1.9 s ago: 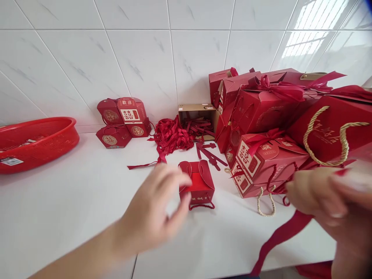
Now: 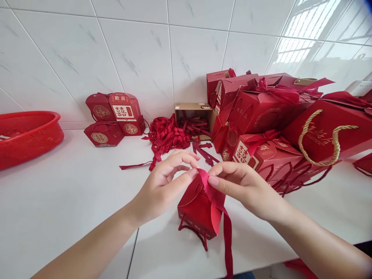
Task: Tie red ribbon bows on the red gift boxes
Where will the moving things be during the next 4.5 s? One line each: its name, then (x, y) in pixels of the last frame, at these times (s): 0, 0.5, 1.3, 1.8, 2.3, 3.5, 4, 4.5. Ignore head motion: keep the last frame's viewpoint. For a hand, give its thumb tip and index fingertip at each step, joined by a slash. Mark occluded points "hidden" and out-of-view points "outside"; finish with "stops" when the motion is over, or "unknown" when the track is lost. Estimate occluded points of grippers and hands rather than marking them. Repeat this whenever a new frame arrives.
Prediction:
red gift box with rounded flaps and red cord handles: (201, 208) (199, 204) (204, 209) (207, 205) (210, 213) (208, 237) stops
red satin ribbon: (216, 197) (225, 199) (226, 209) (193, 188) (214, 209) (203, 211) (206, 212) (217, 230)
left hand: (193, 169)/(197, 172) (189, 186)/(193, 179) (188, 185)/(194, 172) (145, 170)/(142, 172) (199, 197)/(190, 208) (173, 237)/(176, 218) (142, 204)/(145, 216) (133, 160)/(147, 170)
right hand: (208, 178)/(207, 189) (282, 159)/(279, 174) (200, 180)/(201, 188) (229, 186)/(222, 176) (231, 230)/(234, 219) (229, 235)/(228, 238) (264, 205)/(261, 205) (281, 183)/(279, 182)

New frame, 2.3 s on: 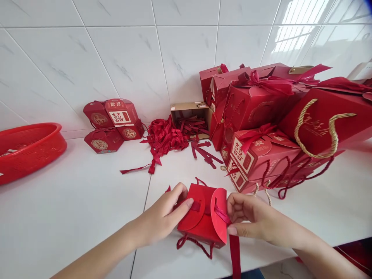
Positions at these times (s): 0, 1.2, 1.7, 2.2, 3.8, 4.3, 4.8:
red gift box with rounded flaps and red cord handles: (204, 215) (200, 240) stops
red satin ribbon: (210, 210) (201, 211) (202, 213) (201, 236) (197, 213) (202, 220) (200, 218)
left hand: (194, 199)/(187, 210) (171, 240)/(175, 220) (137, 209)/(142, 221) (111, 170)/(131, 178) (121, 201)/(122, 184) (170, 218)/(167, 204) (176, 207)/(170, 227)
right hand: (227, 231)/(231, 219) (227, 235)/(227, 238) (262, 203)/(259, 204) (268, 182)/(266, 182) (301, 200)/(300, 189) (251, 236)/(243, 225) (230, 216)/(241, 213)

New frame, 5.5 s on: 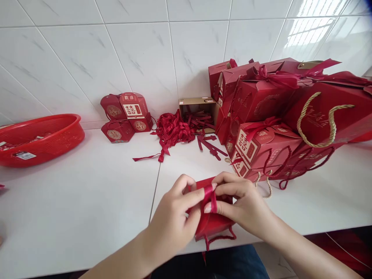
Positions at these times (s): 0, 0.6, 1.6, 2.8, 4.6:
red gift box with rounded flaps and red cord handles: (212, 211) (212, 211) (212, 211) (207, 159) (282, 116)
red satin ribbon: (210, 198) (207, 198) (201, 198) (211, 138) (297, 83)
left hand: (198, 200)/(212, 199) (197, 198)/(207, 206) (186, 183)/(180, 192) (215, 190)/(185, 122) (253, 134)/(239, 105)
right hand: (206, 204)/(209, 204) (215, 207)/(215, 208) (228, 217)/(232, 219) (257, 219)/(256, 221) outside

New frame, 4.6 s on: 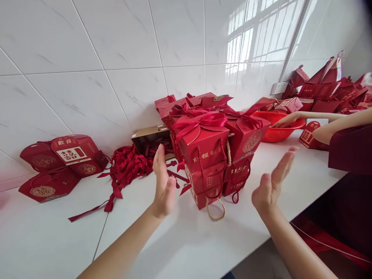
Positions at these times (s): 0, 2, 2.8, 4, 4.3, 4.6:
small red wrapped candy: hidden outside (134, 261) (137, 241) (138, 239) (136, 244)
left hand: (171, 178)/(161, 149) outside (126, 268)/(146, 240) (133, 234)/(138, 248) (131, 232)/(134, 248) (130, 234)/(132, 254)

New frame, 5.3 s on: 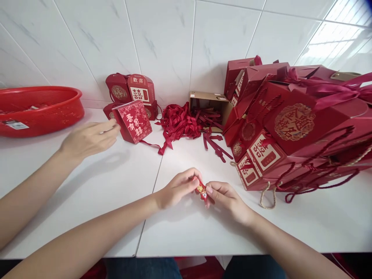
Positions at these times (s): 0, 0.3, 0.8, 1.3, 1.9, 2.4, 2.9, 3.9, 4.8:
small red wrapped candy: (202, 191) (203, 191) (201, 189) (341, 209) hidden hidden hidden hidden hidden
red floral-print tapered gift box: (133, 122) (133, 122) (133, 122) (133, 122) (133, 122) (132, 122) (156, 127) (170, 137) (171, 137)
dark red handle strap: hidden hidden hidden hidden hidden hidden hidden (214, 137) (201, 134)
left hand: (201, 183)/(201, 187) (206, 198)/(208, 187) (205, 198)/(208, 187) (202, 201)/(212, 188) (208, 213)/(214, 182) (131, 129)/(104, 120) (150, 137)/(144, 132) (165, 147)/(159, 140) (166, 150)/(152, 133)
right hand: (207, 187)/(207, 204) (209, 189)/(211, 203) (213, 187)/(213, 203) (324, 226)/(320, 223) (223, 243)/(222, 210) (218, 234)/(215, 211) (217, 228)/(208, 206) (215, 133)/(218, 131) (201, 136)/(200, 138)

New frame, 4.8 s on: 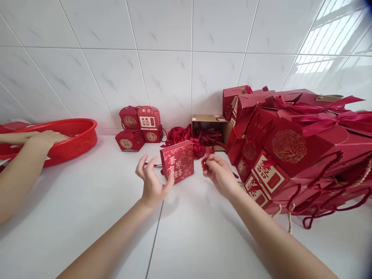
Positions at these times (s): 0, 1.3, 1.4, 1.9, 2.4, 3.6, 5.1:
red floral-print tapered gift box: (178, 162) (182, 161) (182, 161) (182, 161) (182, 161) (211, 190) (231, 251)
dark red handle strap: (206, 157) (210, 198) (208, 200) (212, 208) (209, 227) (242, 227) (244, 200)
left hand: (173, 174)/(161, 159) (201, 204)/(204, 202) (201, 205)/(204, 206) (201, 208)/(202, 210) (200, 213)/(202, 218) (207, 180)/(201, 174) (231, 188)/(236, 190)
right hand: (206, 159)/(206, 161) (209, 201)/(209, 204) (209, 202)/(207, 206) (207, 214)/(203, 218) (210, 217)/(199, 223) (224, 200)/(222, 205) (239, 227)/(241, 211)

